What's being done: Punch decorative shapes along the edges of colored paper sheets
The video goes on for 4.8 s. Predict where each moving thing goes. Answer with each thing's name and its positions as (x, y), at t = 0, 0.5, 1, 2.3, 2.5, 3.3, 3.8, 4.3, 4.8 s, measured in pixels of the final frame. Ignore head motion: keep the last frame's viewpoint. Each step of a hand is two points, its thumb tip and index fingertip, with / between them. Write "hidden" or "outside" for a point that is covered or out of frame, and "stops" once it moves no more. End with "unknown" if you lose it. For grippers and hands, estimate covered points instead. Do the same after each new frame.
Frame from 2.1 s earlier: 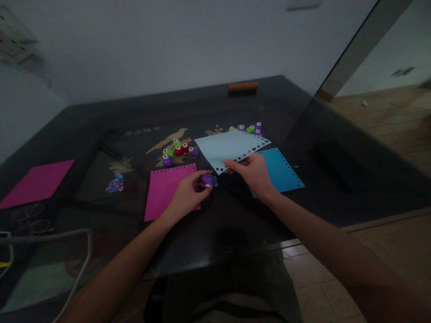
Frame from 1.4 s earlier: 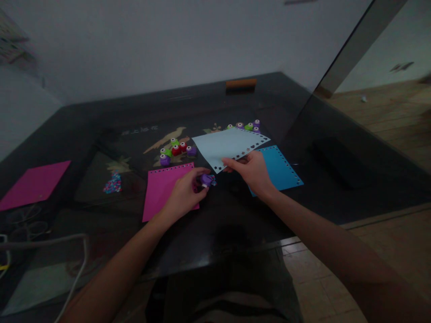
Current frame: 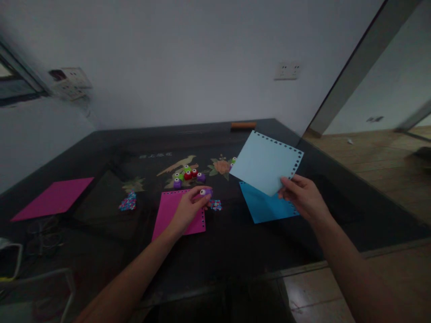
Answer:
light blue paper sheet: (267, 162) (280, 181) (291, 177) (291, 178) (291, 178) (299, 174) (288, 179) (265, 187) (275, 188)
purple craft punch: (206, 193) (219, 187) (232, 167) (232, 167) (232, 166) (242, 166) (241, 167) (240, 168) (238, 170)
left hand: (210, 195)/(211, 190) (223, 190)/(222, 185) (233, 171)/(233, 165) (234, 171)/(234, 166) (232, 170)/(232, 163) (242, 171)/(244, 158) (245, 170)/(248, 171) (248, 197)/(245, 203) (244, 202)/(248, 201)
right hand: (278, 179)/(278, 183) (291, 190)/(289, 191) (302, 188)/(298, 191) (303, 189)/(297, 188) (303, 189)/(297, 189) (308, 187)/(304, 186) (301, 188)/(295, 189) (282, 189)/(280, 190) (290, 190)/(289, 188)

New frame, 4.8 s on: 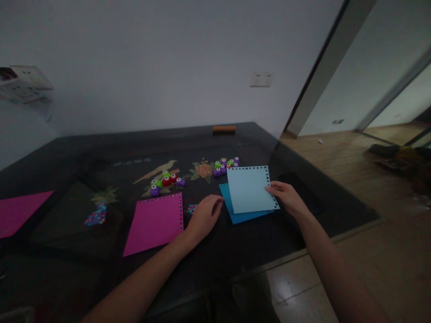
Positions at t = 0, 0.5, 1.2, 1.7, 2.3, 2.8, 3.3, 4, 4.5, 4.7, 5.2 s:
light blue paper sheet: (251, 188) (248, 196) stops
left hand: (222, 205)/(227, 202) (225, 210)/(230, 198) (232, 216)/(230, 199) (232, 216)/(230, 200) unknown
right hand: (264, 188)/(265, 187) (260, 190)/(260, 185) (259, 191)/(259, 187) (261, 190)/(260, 185) (262, 191)/(261, 185) (262, 191)/(260, 186) (263, 190)/(261, 186) (264, 188)/(263, 187) (262, 184)/(261, 183) (236, 184)/(234, 183) (177, 206)/(177, 192)

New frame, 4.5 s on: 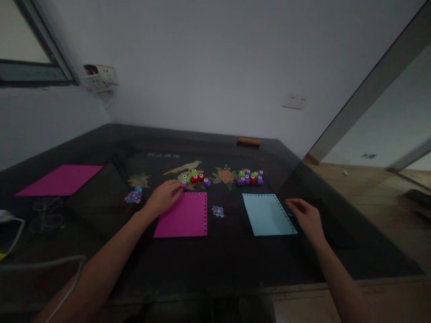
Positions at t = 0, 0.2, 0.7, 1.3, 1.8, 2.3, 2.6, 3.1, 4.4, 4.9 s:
pink paper sheet: (184, 214) (184, 214) (184, 214) (184, 214) (185, 212) (183, 206) (192, 195) (200, 192) (163, 160) (165, 161)
left hand: (182, 189)/(186, 188) (181, 191)/(186, 190) (186, 206)/(185, 192) (185, 207)/(184, 193) (181, 202)/(182, 191) (174, 189)/(170, 189) (180, 186)/(180, 186) (193, 203)/(193, 199) (174, 175)/(168, 178) (176, 177)/(169, 180)
right hand: (288, 203)/(285, 201) (263, 196)/(261, 194) (202, 204)/(202, 191) (201, 207)/(202, 193) (201, 206)/(206, 201) (200, 197)/(205, 198) (208, 185)/(212, 186) (215, 178)/(218, 178) (204, 185)/(207, 181) (206, 186)/(208, 182)

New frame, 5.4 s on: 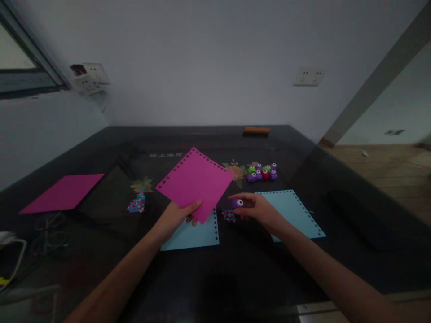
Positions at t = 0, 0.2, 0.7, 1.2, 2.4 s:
pink paper sheet: (195, 183) (202, 187) (203, 189) (204, 189) hidden
purple craft punch: (236, 204) (242, 206) (243, 201) stops
left hand: (202, 201)/(196, 217) (208, 206)/(199, 226) (209, 208)/(200, 229) (210, 211)/(202, 231) unknown
right hand: (232, 212)/(229, 198) (236, 215)/(234, 202) (240, 204)/(236, 197) (242, 203)/(237, 197) (241, 204)/(240, 198)

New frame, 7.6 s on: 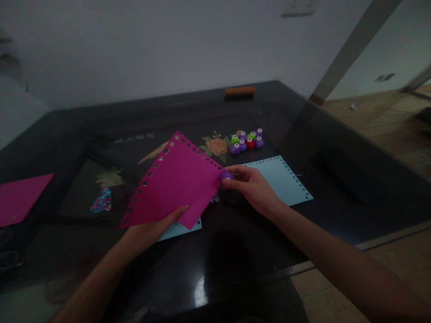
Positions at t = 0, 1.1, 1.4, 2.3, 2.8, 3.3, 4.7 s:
pink paper sheet: hidden (167, 183) (166, 184) (171, 176) (175, 162) (145, 191) (183, 290)
purple craft punch: (226, 177) (215, 186) (215, 185) (222, 181) (225, 181) (212, 186) (208, 207)
right hand: (221, 183)/(221, 173) (214, 183)/(212, 184) (213, 181)/(212, 185) (219, 166)/(218, 191) (222, 165)/(220, 192) (211, 183)/(211, 188) (201, 228)/(209, 202)

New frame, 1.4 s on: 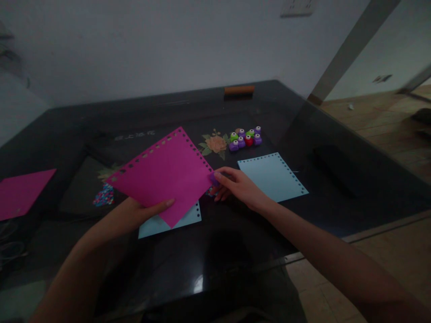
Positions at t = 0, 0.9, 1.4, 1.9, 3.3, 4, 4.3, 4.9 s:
pink paper sheet: (167, 177) (172, 170) (176, 157) (148, 181) (184, 269) (228, 218) (231, 207) (199, 176)
purple craft punch: (214, 179) (221, 175) (224, 175) (211, 178) (207, 196) (223, 169) stops
left hand: (170, 205)/(170, 204) (146, 177)/(179, 179) (154, 181)/(179, 180) unknown
right hand: (213, 174)/(212, 179) (218, 160)/(217, 185) (221, 160)/(219, 186) (211, 175)/(210, 180) (201, 216)/(208, 191) (224, 179)/(220, 164) (229, 167)/(223, 161) (221, 176)/(221, 168)

